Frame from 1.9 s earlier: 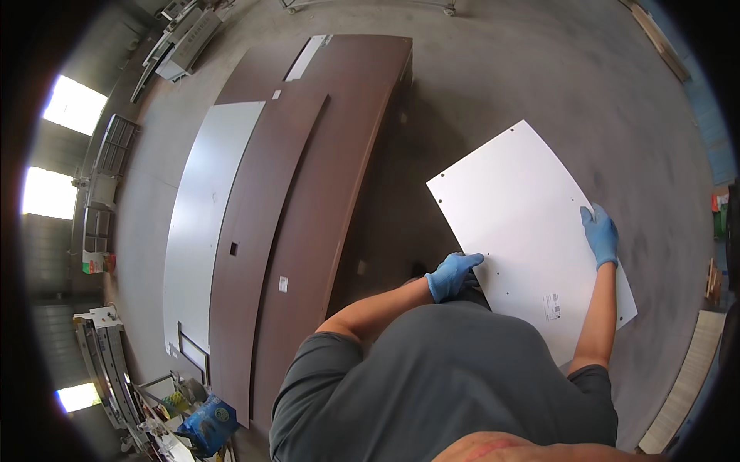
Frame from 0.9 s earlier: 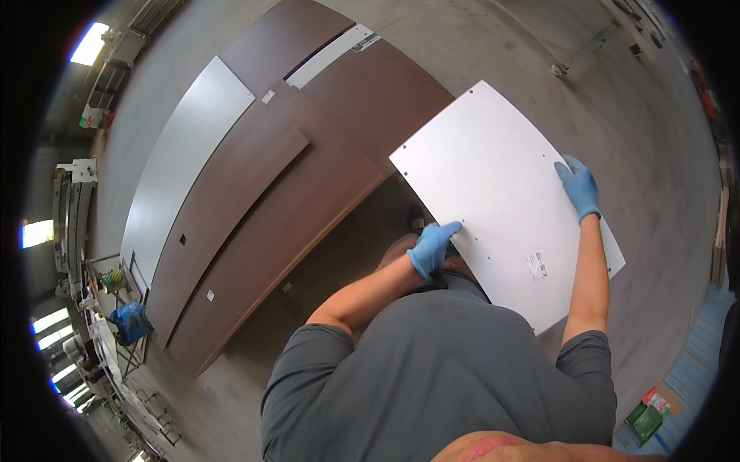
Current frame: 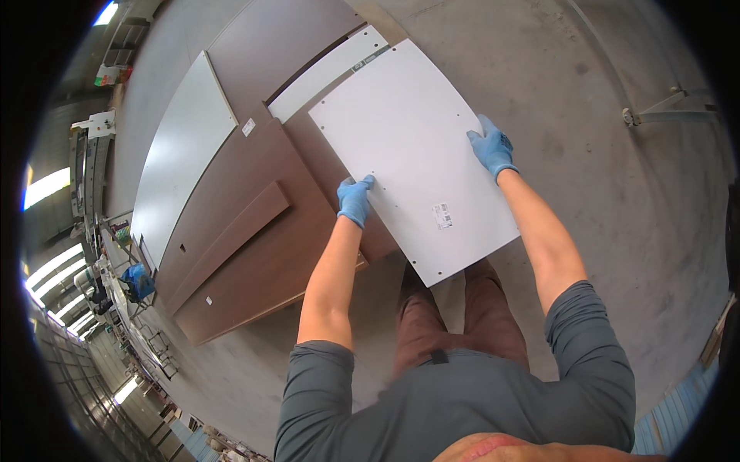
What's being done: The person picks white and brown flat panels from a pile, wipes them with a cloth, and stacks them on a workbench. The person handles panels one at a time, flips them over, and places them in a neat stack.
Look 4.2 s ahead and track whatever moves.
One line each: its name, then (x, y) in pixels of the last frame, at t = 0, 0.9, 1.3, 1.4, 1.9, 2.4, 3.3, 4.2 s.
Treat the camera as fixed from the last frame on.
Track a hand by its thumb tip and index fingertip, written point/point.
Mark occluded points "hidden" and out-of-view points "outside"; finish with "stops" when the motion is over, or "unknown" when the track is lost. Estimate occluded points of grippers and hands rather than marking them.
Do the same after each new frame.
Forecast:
large white drilled panel: (414, 156) (390, 138) (389, 137) (388, 138) (387, 139) (390, 143) (394, 148) (391, 150)
left hand: (371, 177)/(363, 175) (325, 165)/(329, 167) (358, 178)/(353, 188) (359, 178)/(350, 189) (353, 175)/(347, 187) (351, 175)/(342, 182) (350, 192)/(340, 192) (420, 244)/(415, 206)
right hand: (470, 133)/(480, 117) (441, 123)/(452, 113) (445, 127)/(455, 124) (443, 127)/(455, 124) (441, 130)/(452, 127) (458, 149)/(468, 141) (479, 209)/(484, 210) (462, 210)/(459, 219)

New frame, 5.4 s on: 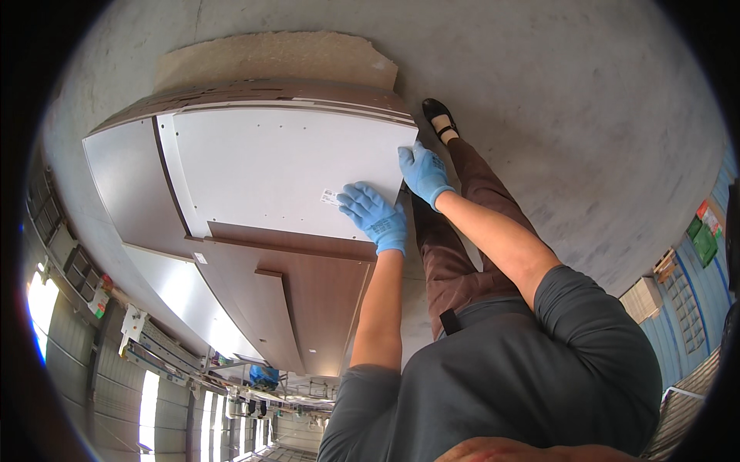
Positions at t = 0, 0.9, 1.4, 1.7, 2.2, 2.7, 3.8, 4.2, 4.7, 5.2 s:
large white drilled panel: (287, 170) (280, 176) (289, 167) (292, 165) (297, 154) (294, 134) (244, 159) (244, 159) (244, 159) hidden
right hand: (400, 148)/(410, 150) (397, 154)/(405, 163) (401, 150)/(411, 158) (408, 137)/(411, 146) (419, 122)/(421, 122) (414, 120)/(431, 123) (387, 315)/(386, 301) (358, 353)/(354, 344) (350, 371)/(347, 365) (339, 375)/(338, 372)

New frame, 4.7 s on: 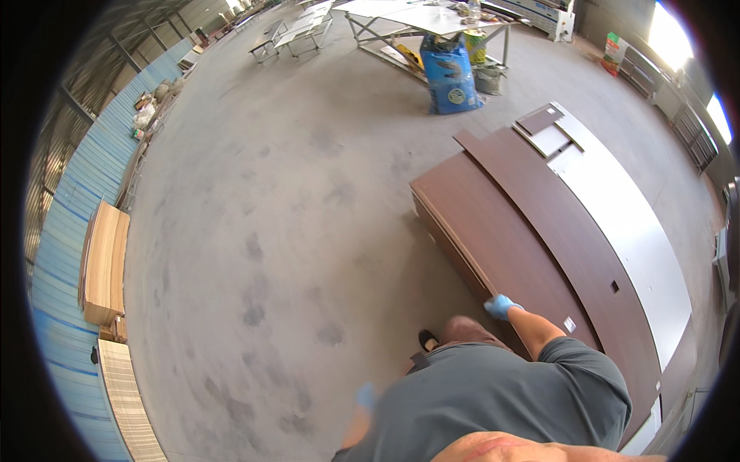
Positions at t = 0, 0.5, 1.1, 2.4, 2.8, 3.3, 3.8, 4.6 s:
left hand: (372, 376)/(371, 381) (318, 238)/(319, 242) (288, 155)/(287, 163) (290, 54)/(290, 56) (289, 65)/(287, 69) (299, 38)/(299, 40) (303, 35)/(302, 35) (305, 23)/(305, 25)
right hand: (486, 305)/(490, 306) (430, 207)/(438, 214) (363, 119)/(368, 125) (339, 56)/(340, 58) (325, 33)/(328, 35) (333, 32)/(334, 34) (330, 14)/(333, 16) (338, 15)/(340, 17)

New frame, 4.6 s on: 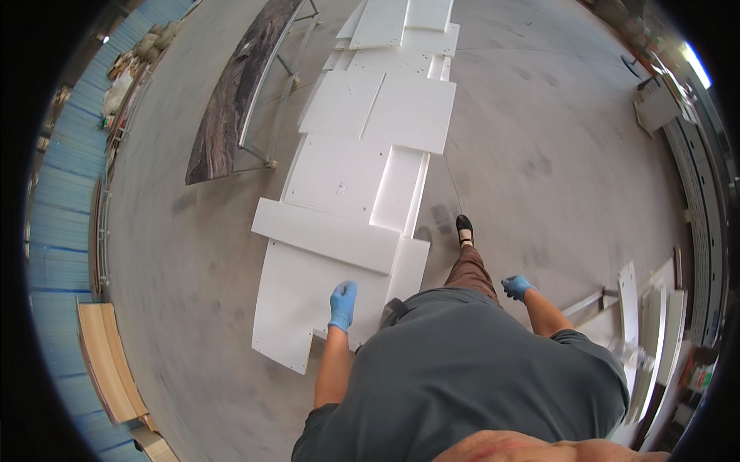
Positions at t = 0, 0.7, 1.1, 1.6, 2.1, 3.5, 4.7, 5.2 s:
small white drilled panel: (393, 61) (393, 61) (393, 61) (393, 61) (392, 60) (424, 56) (399, 47) (392, 58)
left hand: (353, 283)/(353, 282) (399, 202)/(394, 207) (398, 173)/(391, 181) (392, 92)/(381, 98) (368, 71)/(352, 71) (384, 68)/(385, 77) (417, 95)/(412, 87) (402, 104)/(390, 108)
right hand: (501, 281)/(504, 285) (509, 173)/(510, 178) (473, 124)/(472, 128) (464, 89)/(467, 92) (441, 74)/(447, 79) (481, 63)/(482, 77) (406, 67)/(381, 57) (423, 29)/(428, 39)

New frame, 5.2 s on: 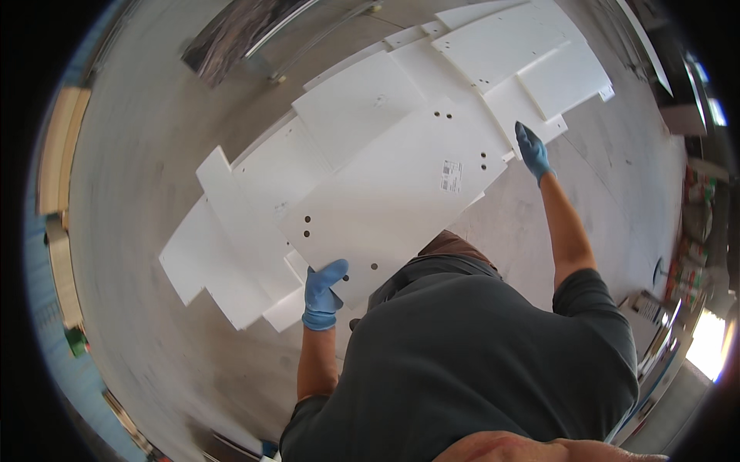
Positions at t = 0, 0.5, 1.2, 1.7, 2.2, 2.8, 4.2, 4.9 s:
small white drilled panel: (391, 199) (362, 223) (278, 427) (256, 444) outside (225, 452) (181, 453) outside
left hand: (346, 264)/(343, 237) (375, 293)/(368, 269) (311, 446)/(295, 425) (306, 455)/(290, 441) outside/(295, 455) (267, 454)/(264, 445) (211, 452)/(209, 445) (211, 460)/(211, 456)
right hand: (517, 122)/(513, 127) (418, 136)/(391, 137) (324, 423)/(305, 430) (197, 394)/(182, 391) (201, 402)/(197, 396) (173, 432)/(190, 435) (163, 447)/(165, 448) outside

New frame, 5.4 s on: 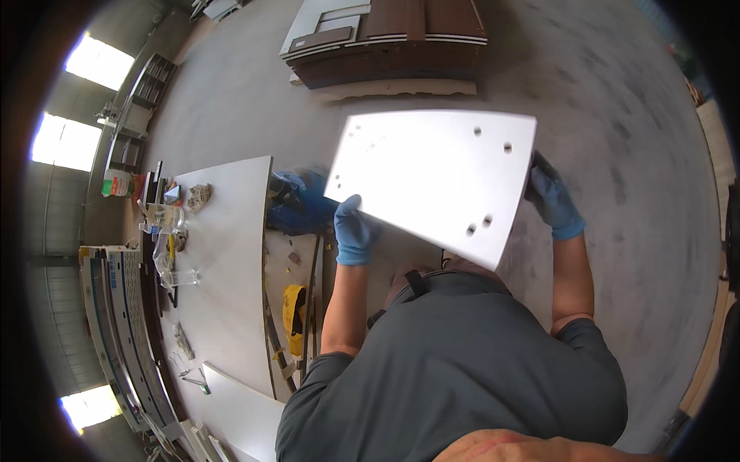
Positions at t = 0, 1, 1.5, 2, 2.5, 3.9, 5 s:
small white drilled panel: (430, 176) (340, 36) (337, 29) (340, 28) (346, 34) (340, 52) (347, 37)
left hand: (357, 202)/(368, 182) (314, 46)/(320, 45) (317, 35)/(321, 35) (322, 33)/(326, 33) (329, 43)/(330, 44) (316, 59)/(318, 58) (322, 43)/(327, 43)
right hand: (529, 169)/(507, 146) (380, 34)/(380, 39) (368, 27)/(371, 30) (369, 26)/(371, 27) (379, 28)/(384, 30) (381, 37)/(383, 28) (383, 17)/(385, 9)

